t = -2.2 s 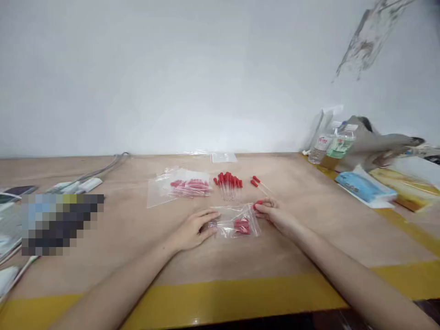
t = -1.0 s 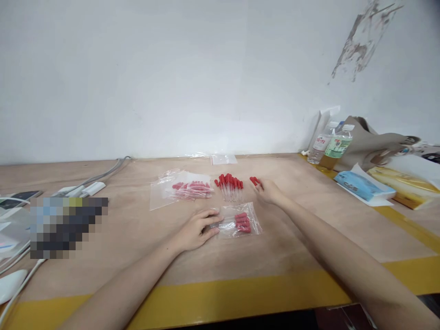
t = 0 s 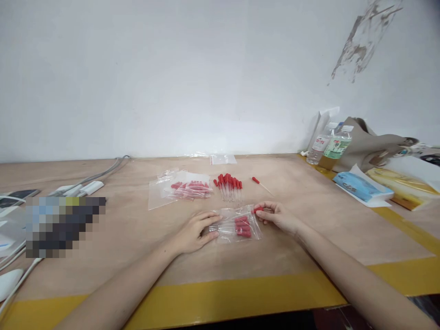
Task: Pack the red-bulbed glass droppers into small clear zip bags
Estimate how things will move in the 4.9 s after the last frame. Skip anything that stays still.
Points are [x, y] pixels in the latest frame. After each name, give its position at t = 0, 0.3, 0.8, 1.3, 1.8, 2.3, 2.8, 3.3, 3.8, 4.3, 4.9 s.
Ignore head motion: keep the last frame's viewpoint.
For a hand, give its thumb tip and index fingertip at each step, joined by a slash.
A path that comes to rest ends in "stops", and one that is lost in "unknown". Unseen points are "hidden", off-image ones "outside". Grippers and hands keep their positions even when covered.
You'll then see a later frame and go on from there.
clear zip bag: [235, 225] [234, 225] [235, 225] [236, 225] [237, 205] [195, 187] hidden hidden hidden hidden hidden
clear zip bag: [160, 195] [160, 195] [160, 195] [160, 195] [160, 195] [155, 188] [213, 224] [224, 230] [223, 227] stops
red-bulbed glass dropper: [252, 212] [240, 218] [235, 216] hidden hidden hidden hidden hidden hidden hidden hidden
red-bulbed glass dropper: [261, 185] [261, 185] [261, 185] [261, 185] [261, 185] [261, 185] [260, 185] [259, 192] [253, 203] [241, 218] [234, 221]
left hand: [218, 234]/[224, 217] [218, 234]/[224, 216] [218, 233]/[225, 216] [218, 234]/[225, 217] [168, 193]/[166, 188] [147, 199]/[144, 191] [200, 219]/[207, 202] [219, 244]/[228, 226] [218, 239]/[226, 223] [218, 240]/[227, 218] [221, 237]/[230, 220]
right hand: [256, 213]/[255, 211] [251, 218]/[244, 218] [245, 212]/[252, 211] [245, 217]/[242, 218] [253, 192]/[250, 195] [198, 192]/[198, 190] [258, 185]/[261, 183] [256, 187]/[254, 190] [251, 199]/[260, 193] [247, 220]/[244, 215] [240, 221]/[242, 222]

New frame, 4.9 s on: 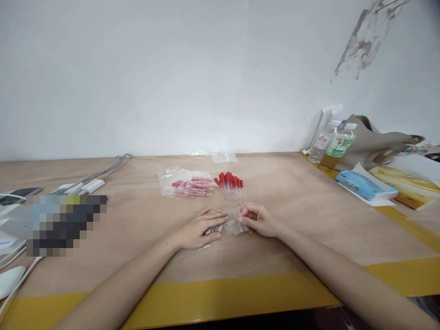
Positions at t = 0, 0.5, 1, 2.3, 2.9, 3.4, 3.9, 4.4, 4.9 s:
red-bulbed glass dropper: [235, 219] [233, 222] [229, 230] [229, 230] [229, 230] [229, 230] [229, 230] [229, 230] hidden
red-bulbed glass dropper: hidden hidden hidden hidden [252, 188] [265, 203] [239, 220] [230, 226] hidden
red-bulbed glass dropper: hidden hidden hidden hidden [247, 190] [259, 199] [261, 200] [264, 202] [267, 208]
right hand: [241, 219]/[243, 221] [239, 221]/[237, 222] [243, 228]/[246, 228] [238, 189]/[246, 183] [248, 180]/[253, 188] [265, 196]/[271, 191] [251, 218]/[249, 213] [255, 212]/[256, 207] [277, 212]/[281, 212]

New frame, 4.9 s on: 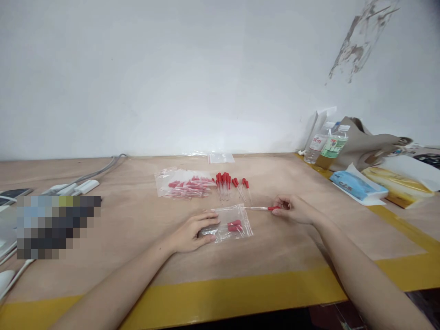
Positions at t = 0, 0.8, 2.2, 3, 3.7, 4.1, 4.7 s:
red-bulbed glass dropper: [263, 208] [237, 218] [228, 222] hidden hidden hidden hidden
red-bulbed glass dropper: [247, 190] [247, 190] [255, 187] [254, 203] [234, 219] [231, 220] [226, 221]
red-bulbed glass dropper: [242, 189] [242, 189] [242, 189] [260, 200] [271, 200] stops
left hand: [214, 238]/[222, 222] [217, 235]/[224, 211] [216, 239]/[225, 219] unknown
right hand: [273, 212]/[277, 212] [250, 217]/[246, 216] [251, 183]/[252, 177] [260, 200]/[263, 197] [246, 212]/[244, 212] [241, 219]/[243, 219] [255, 207]/[251, 208]

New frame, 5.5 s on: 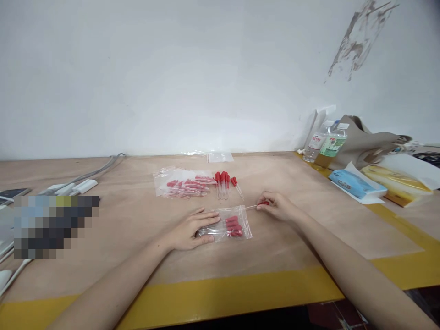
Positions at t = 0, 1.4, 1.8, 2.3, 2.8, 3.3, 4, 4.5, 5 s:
clear zip bag: hidden [223, 223] [222, 224] [226, 224] [226, 221] [215, 218] [199, 175] [199, 182] [200, 181]
red-bulbed glass dropper: [256, 206] [227, 212] [222, 214] hidden hidden hidden hidden hidden hidden
right hand: [257, 207]/[259, 208] [233, 208]/[236, 210] [236, 212]/[233, 214] [236, 217]/[246, 217] [237, 210]/[234, 208] [229, 222]/[224, 215] [241, 213]/[242, 211] stops

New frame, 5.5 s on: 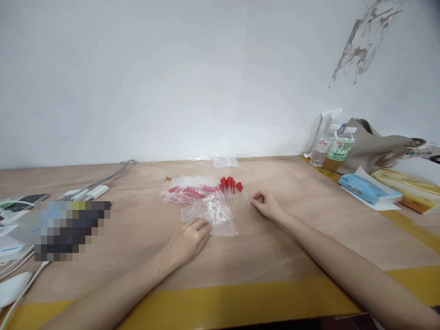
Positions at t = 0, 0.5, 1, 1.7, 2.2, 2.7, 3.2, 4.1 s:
clear zip bag: [208, 210] [213, 222] [212, 207] [219, 225] [230, 225] [230, 227] [237, 227] [234, 226]
clear zip bag: [215, 221] [216, 231] [163, 229] stops
red-bulbed glass dropper: [243, 192] [243, 190] [262, 196] [261, 203] [259, 207] [249, 224] [249, 221] [236, 236]
left hand: [208, 234]/[215, 226] [208, 234]/[215, 223] [204, 215]/[209, 213] [214, 242]/[226, 231] [227, 242]/[237, 234] [229, 241]/[241, 226] [214, 222]/[220, 213] [220, 243]/[229, 230]
right hand: [251, 201]/[253, 199] [239, 193]/[244, 191] [258, 196]/[261, 192] [258, 201]/[267, 189] [257, 202]/[264, 194] [260, 225]/[260, 220] [258, 222]/[257, 217] [259, 225]/[255, 233]

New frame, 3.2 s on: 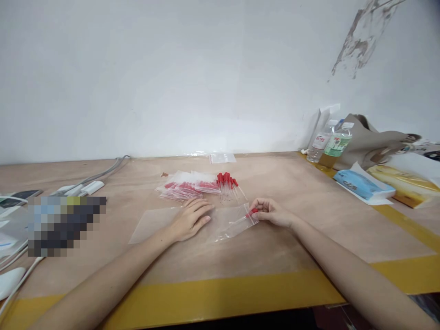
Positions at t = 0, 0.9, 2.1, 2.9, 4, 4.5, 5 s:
red-bulbed glass dropper: [245, 216] [232, 230] [232, 230] [232, 230] [232, 230] hidden hidden
red-bulbed glass dropper: hidden [239, 189] [256, 203] [231, 226] [231, 226] hidden hidden
red-bulbed glass dropper: hidden [237, 189] [237, 189] [237, 189] [254, 210] [237, 221] [229, 223]
left hand: [210, 217]/[216, 208] [216, 238]/[225, 225] [216, 238]/[226, 228] [217, 238]/[226, 222] [217, 238]/[225, 217] [217, 238]/[225, 213] [217, 239]/[225, 221]
right hand: [253, 217]/[253, 212] [254, 220]/[250, 228] [256, 200]/[262, 194] [249, 213]/[249, 216] [254, 214]/[254, 212] [248, 217]/[249, 214] [245, 195]/[248, 194]

